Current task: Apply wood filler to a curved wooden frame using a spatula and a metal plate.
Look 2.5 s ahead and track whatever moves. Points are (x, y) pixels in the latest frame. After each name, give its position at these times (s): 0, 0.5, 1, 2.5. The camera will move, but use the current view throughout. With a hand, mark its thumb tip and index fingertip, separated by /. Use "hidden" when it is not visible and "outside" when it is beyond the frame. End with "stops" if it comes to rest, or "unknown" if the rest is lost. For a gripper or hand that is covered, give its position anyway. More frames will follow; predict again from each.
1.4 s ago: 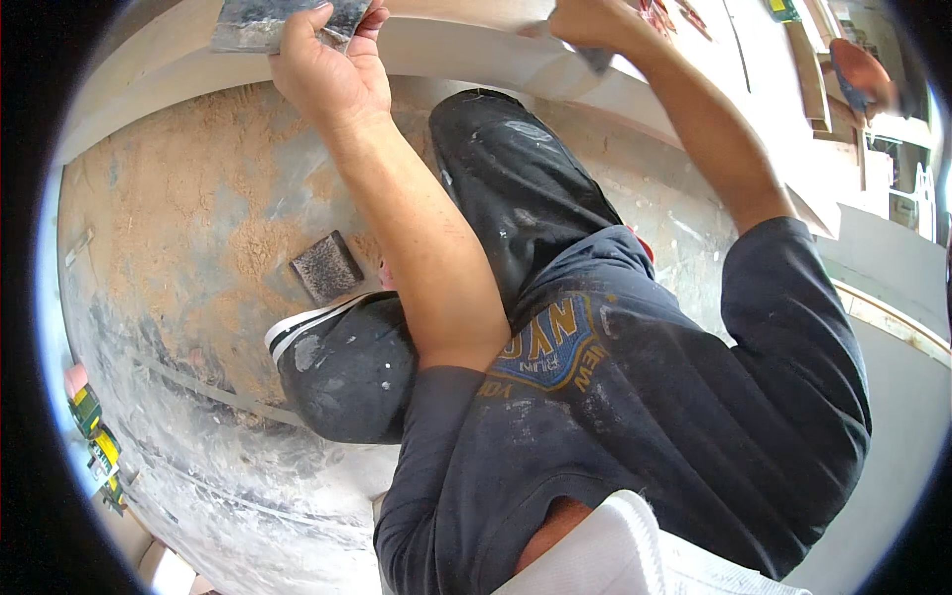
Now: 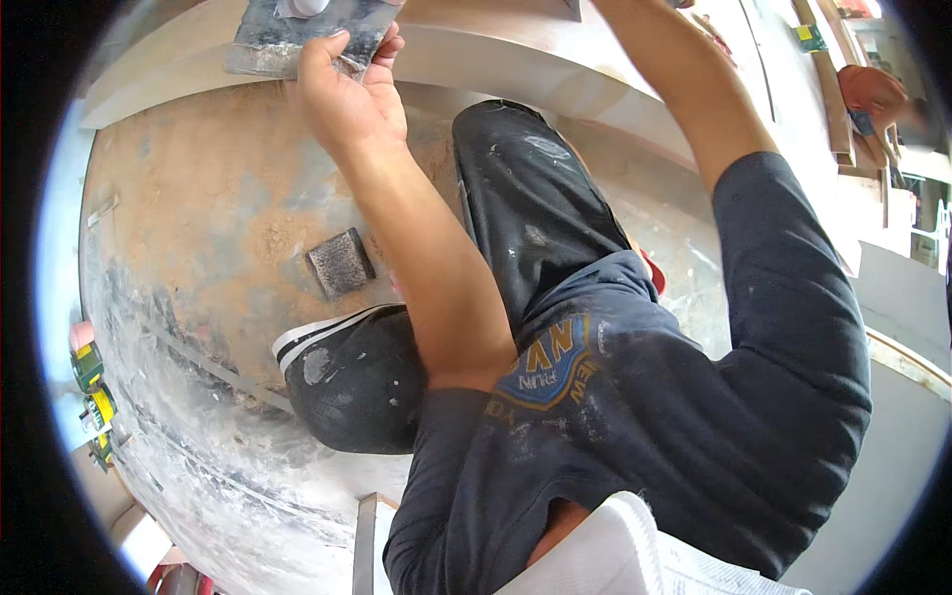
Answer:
metal plate with filler: (309, 33) (316, 18) outside (303, 10)
metal spatula: (574, 9) outside outside outside
left hand: (325, 50)/(321, 27) (330, 46)/(315, 22) (360, 21)/outside (347, 23)/(327, 11)

